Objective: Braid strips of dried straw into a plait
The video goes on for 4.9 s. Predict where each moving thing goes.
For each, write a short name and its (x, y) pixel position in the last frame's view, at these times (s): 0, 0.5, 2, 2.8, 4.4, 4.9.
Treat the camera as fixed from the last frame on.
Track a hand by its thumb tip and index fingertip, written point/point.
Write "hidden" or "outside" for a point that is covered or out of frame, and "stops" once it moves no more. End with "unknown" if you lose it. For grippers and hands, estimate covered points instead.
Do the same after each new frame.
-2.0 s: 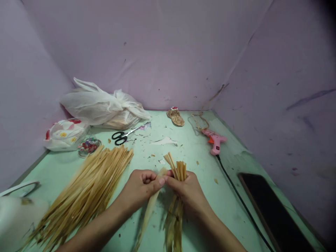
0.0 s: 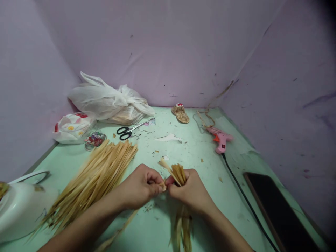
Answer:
small bundle of straw strips: (182, 206) (175, 226) (175, 190) (177, 191) (184, 185) (187, 186)
wide pale straw strip: (134, 213) (100, 187) hidden hidden hidden hidden
left hand: (165, 190)/(162, 196) (134, 148)/(129, 151) (187, 217)/(183, 219) (144, 223)/(139, 238) (116, 218)/(127, 195) outside/(120, 236)
right hand: (170, 188)/(167, 189) (151, 224)/(152, 214) (176, 163)/(176, 168) (193, 159)/(196, 166) (201, 159)/(206, 163) (201, 159)/(207, 163)

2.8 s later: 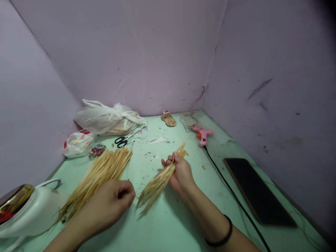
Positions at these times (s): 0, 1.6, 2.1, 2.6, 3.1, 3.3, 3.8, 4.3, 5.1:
small bundle of straw strips: (163, 178) (169, 174) (170, 174) (166, 179) (153, 183) (149, 179) (139, 174) (144, 182) (145, 179)
narrow straw strip: hidden hidden hidden hidden hidden hidden (134, 172) (132, 179) (121, 171)
left hand: (133, 198)/(130, 207) (114, 202)/(123, 187) outside/(121, 225) unknown
right hand: (174, 152)/(176, 156) (181, 152)/(182, 153) (180, 151)/(182, 152) (173, 153)/(174, 154) (150, 159)/(150, 166) (146, 163)/(146, 162) (138, 159)/(133, 164) (141, 160)/(138, 164) (144, 157)/(141, 159)

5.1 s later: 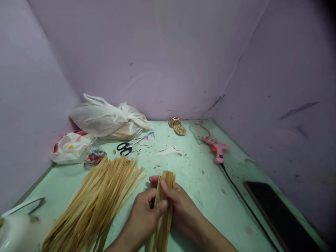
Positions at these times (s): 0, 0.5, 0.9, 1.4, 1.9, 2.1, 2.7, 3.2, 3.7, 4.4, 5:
small bundle of straw strips: (164, 212) (163, 206) (162, 212) (163, 213) (163, 213) (162, 212) (167, 211) (167, 214) (171, 223) (178, 239) outside
left hand: (172, 201)/(172, 203) (165, 190)/(167, 195) (162, 190)/(163, 201) (164, 192)/(165, 195) (161, 190)/(164, 193) (164, 191)/(165, 194) (169, 197)/(167, 209) (158, 189)/(154, 185) (160, 192)/(164, 182) (165, 207)/(172, 210) (155, 208)/(166, 212)
right hand: (163, 181)/(155, 180) (166, 179)/(159, 191) (164, 185)/(163, 192) (165, 184)/(166, 192) (165, 185)/(165, 194) (165, 183)/(163, 195) (164, 183)/(163, 193) (162, 188)/(157, 196) (157, 209)/(153, 210) (152, 228)/(158, 225) (162, 206)/(157, 220)

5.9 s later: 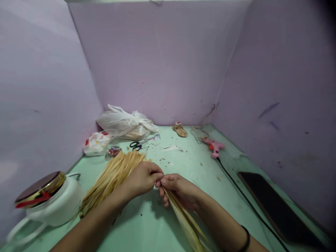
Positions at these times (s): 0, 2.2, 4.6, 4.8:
left hand: (162, 175)/(164, 182) (150, 174)/(153, 174) (141, 116)/(139, 121) (121, 138)/(118, 140)

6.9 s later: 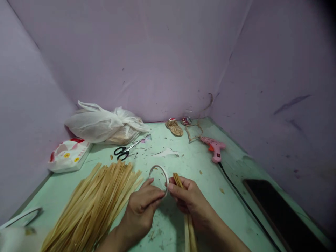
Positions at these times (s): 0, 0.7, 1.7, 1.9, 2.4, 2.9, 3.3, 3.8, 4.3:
small bundle of straw strips: (187, 213) (189, 205) (187, 210) (186, 213) (182, 220) (187, 217) (181, 222) stops
thin white tape roll: (159, 182) (151, 175) (165, 185) (165, 186) (160, 187) (166, 183) (158, 186) (158, 186) (159, 188)
left hand: (160, 202)/(168, 201) (140, 174)/(142, 175) (131, 168)/(131, 168) (164, 200)/(172, 196) (162, 201)/(165, 214) (163, 201)/(170, 210) (161, 199)/(163, 217) (159, 197)/(158, 211) (159, 196)/(158, 208)
right hand: (167, 183)/(171, 188) (173, 174)/(172, 174) (173, 175)/(175, 185) (174, 175)/(174, 185) (165, 185)/(168, 195) (174, 179)/(179, 190) (165, 187)/(171, 196) (166, 183)/(171, 195) (167, 182)/(171, 195)

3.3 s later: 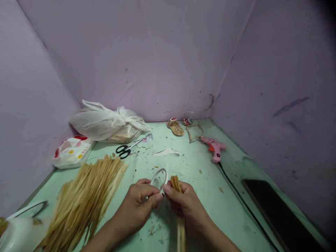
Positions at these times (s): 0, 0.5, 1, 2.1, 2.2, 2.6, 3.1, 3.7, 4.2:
small bundle of straw strips: (180, 216) (180, 214) (179, 216) (187, 213) (184, 214) (185, 213) (182, 213) stops
left hand: (162, 195)/(163, 211) (160, 193)/(158, 206) (159, 192)/(158, 203) (157, 188)/(158, 194) (157, 188)/(158, 195) (156, 190)/(157, 198) (162, 198)/(166, 210) (160, 195)/(167, 201) (159, 197)/(165, 205)
right hand: (166, 183)/(171, 192) (166, 179)/(171, 192) (168, 179)/(171, 191) (175, 174)/(173, 182) (173, 175)/(170, 184) (173, 173)/(173, 183) (169, 178)/(163, 184) (165, 188)/(161, 185) (167, 188)/(163, 186)

